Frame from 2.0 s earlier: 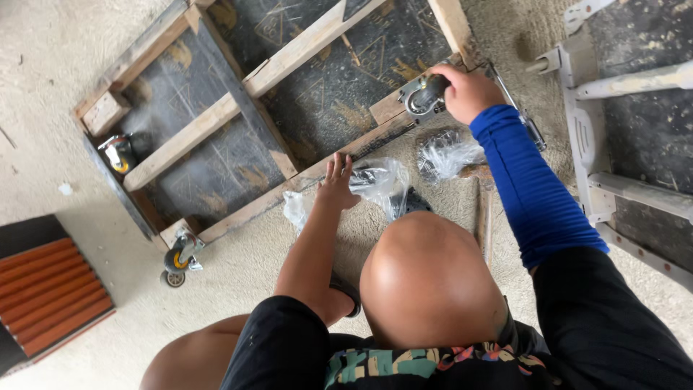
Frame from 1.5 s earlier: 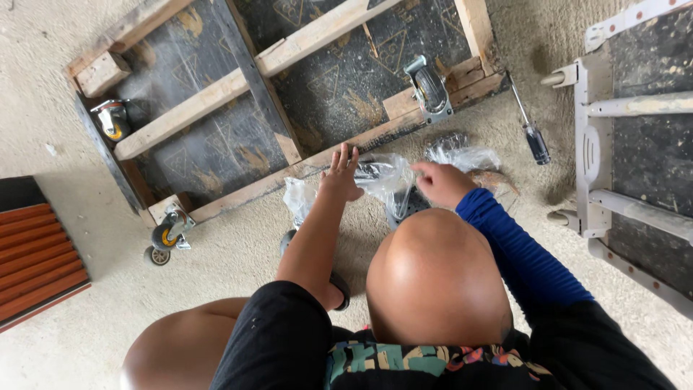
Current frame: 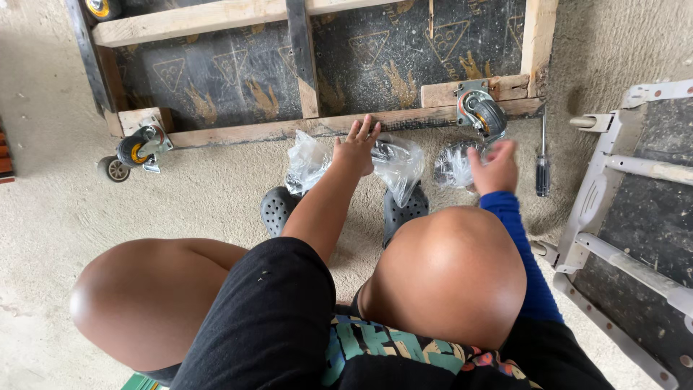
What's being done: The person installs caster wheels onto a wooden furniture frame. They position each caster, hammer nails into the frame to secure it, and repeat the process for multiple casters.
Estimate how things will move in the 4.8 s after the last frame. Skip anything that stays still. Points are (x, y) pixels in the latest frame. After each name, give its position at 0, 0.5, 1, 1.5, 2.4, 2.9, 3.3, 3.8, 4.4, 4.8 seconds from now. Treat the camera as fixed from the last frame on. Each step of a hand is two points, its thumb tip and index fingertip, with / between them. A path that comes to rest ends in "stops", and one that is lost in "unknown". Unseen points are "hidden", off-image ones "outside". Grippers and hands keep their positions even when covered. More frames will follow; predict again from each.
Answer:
swivel caster wheel with brake: (481, 112) (487, 109) (457, 101) (456, 106) (474, 114) (491, 101) (488, 98) (480, 115) (468, 95) (460, 110)
right hand: (469, 152)/(492, 148) (491, 126)/(511, 107) (404, 165)/(418, 127) (423, 145)/(432, 108) (465, 141)/(486, 137) (511, 103)/(522, 87) (507, 103)/(515, 71) (458, 167)/(476, 146) (424, 106)/(455, 55) (412, 153)/(433, 117)

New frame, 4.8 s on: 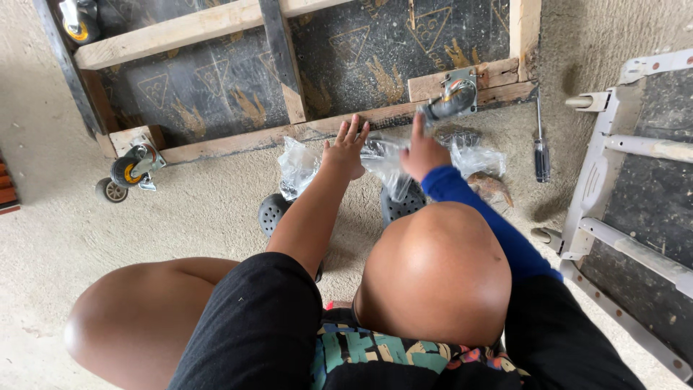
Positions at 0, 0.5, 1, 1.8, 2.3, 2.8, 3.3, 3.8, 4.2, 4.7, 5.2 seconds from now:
swivel caster wheel with brake: (453, 99) (474, 96) (462, 88) (458, 102) (435, 96) (426, 96) (449, 85) (449, 84) (444, 80) (429, 95) (444, 104)
left hand: (353, 168)/(368, 123) (353, 165)/(369, 121) (355, 169)/(369, 124) (354, 169)/(362, 122) (351, 171)/(357, 123) (340, 170)/(345, 122) (340, 171)/(344, 122) (340, 172)/(344, 124) (342, 172)/(347, 124) (341, 170)/(344, 122) (346, 170)/(351, 123)
right hand: (408, 147)/(426, 108) (493, 130)/(498, 115) (458, 48)/(483, 44) (477, 149)/(473, 131) (385, 154)/(400, 117) (386, 131)/(399, 93) (493, 142)/(540, 122) (466, 93)/(473, 51) (470, 20)/(466, 58) (361, 99)/(373, 67) (412, 144)/(417, 131)

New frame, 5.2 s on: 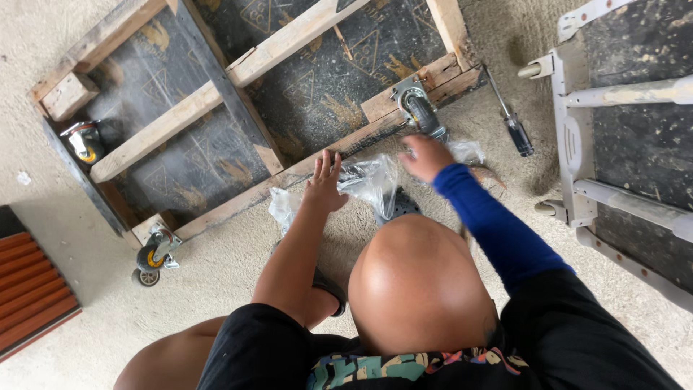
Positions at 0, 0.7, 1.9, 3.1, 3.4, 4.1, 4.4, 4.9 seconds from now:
swivel caster wheel with brake: (419, 108) (415, 109) (430, 96) (429, 99) (414, 86) (412, 110) (415, 108) (428, 98)
right hand: (400, 155)/(402, 141) (409, 160)/(420, 139) (464, 115)/(481, 87) (465, 101)/(455, 91) (401, 177)/(401, 169) (399, 149)/(421, 121) (400, 136)/(428, 109) (465, 95)/(464, 67)

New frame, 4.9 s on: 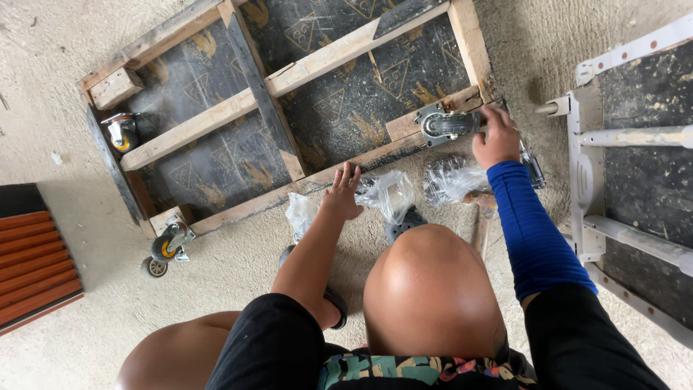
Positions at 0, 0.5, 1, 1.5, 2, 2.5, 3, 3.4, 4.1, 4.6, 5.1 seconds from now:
clear plastic bag of nails: (452, 180) (452, 180) (452, 180) (452, 180) (440, 191) (454, 182) (452, 182) stops
left hand: (361, 210)/(359, 168) (363, 209)/(359, 166) (362, 199)/(358, 175) (373, 211)/(363, 201) (386, 208)/(385, 203) (366, 198)/(359, 192) (387, 192)/(384, 178) (370, 196)/(353, 164) (369, 197)/(353, 165) (368, 201)/(353, 166) (350, 202)/(343, 187)
right hand: (483, 127)/(484, 101) (438, 208)/(436, 203) (479, 237)/(493, 239) (461, 182)/(477, 160) (466, 168)/(471, 168) (497, 173)/(500, 172) (473, 184)/(473, 173) (470, 152)/(491, 121) (448, 142)/(472, 127) (452, 147)/(485, 123) (497, 206)/(505, 208)

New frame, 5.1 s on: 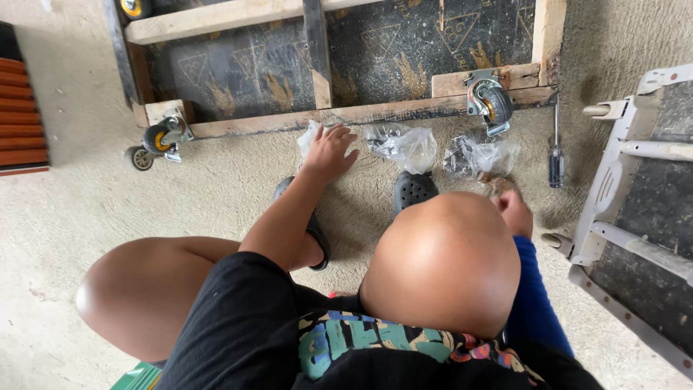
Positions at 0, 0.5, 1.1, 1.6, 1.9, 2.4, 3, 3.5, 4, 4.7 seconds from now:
clear plastic bag of nails: (478, 156) (466, 152) (433, 153) (294, 87) (260, 75) (253, 87) stops
claw hammer with wooden handle: (498, 188) (498, 188) (498, 188) (498, 188) (495, 195) (490, 187) (432, 129) (300, 57) (310, 75) (317, 89)
left hand: (357, 153)/(355, 136) (331, 166)/(330, 154) (425, 172)/(430, 121) (297, 95)/(295, 86) (254, 57)/(253, 66) (204, 66)/(202, 65) (124, 169)/(108, 157) (187, 250)/(182, 233) (130, 215)/(120, 207) (233, 175)/(227, 161)
right hand: (495, 199)/(501, 203) (455, 142)/(466, 137) (432, 144)/(436, 139) (480, 213)/(495, 223) (453, 159)/(466, 164) (457, 148)/(469, 153) (479, 114)/(488, 115) (356, 13)/(373, 15) unknown

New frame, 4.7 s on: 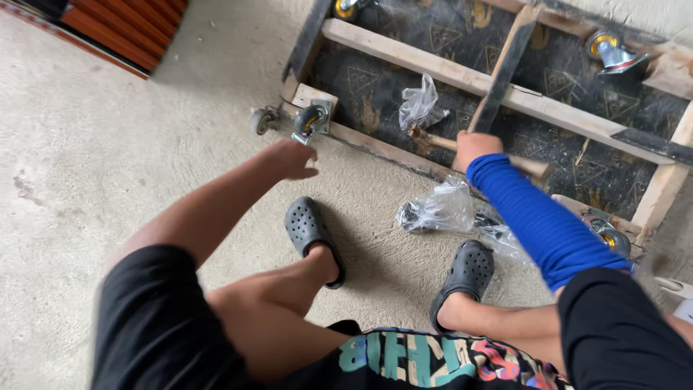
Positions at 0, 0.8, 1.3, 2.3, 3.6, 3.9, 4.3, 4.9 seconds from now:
wooden frame with black panel: (498, 92) (498, 98) (500, 113) stops
clear plastic bag of black screws: (501, 235) (501, 235) (501, 235) (500, 230) (479, 243) (478, 244) (491, 249) (540, 269)
clear plastic bag of dark fasteners: (437, 209) (437, 209) (437, 209) (420, 220) (418, 220) (415, 223) (417, 223) (449, 217)
claw hammer with wooden handle: (476, 152) (470, 186) (508, 190) (531, 181) stops
left hand: (317, 174)/(315, 159) (366, 150)/(361, 141) (375, 177)/(372, 168) (397, 213)/(397, 210) (402, 211)/(404, 185) (404, 214)/(404, 201) (407, 216)/(408, 200) (417, 217)/(412, 206)
right hand: (462, 149)/(465, 145) (468, 201)/(474, 207) (496, 200)/(504, 200) (492, 221)/(490, 218) (457, 256)/(461, 258) (461, 264)/(465, 267) (477, 272)/(482, 278) (510, 283)/(517, 282)

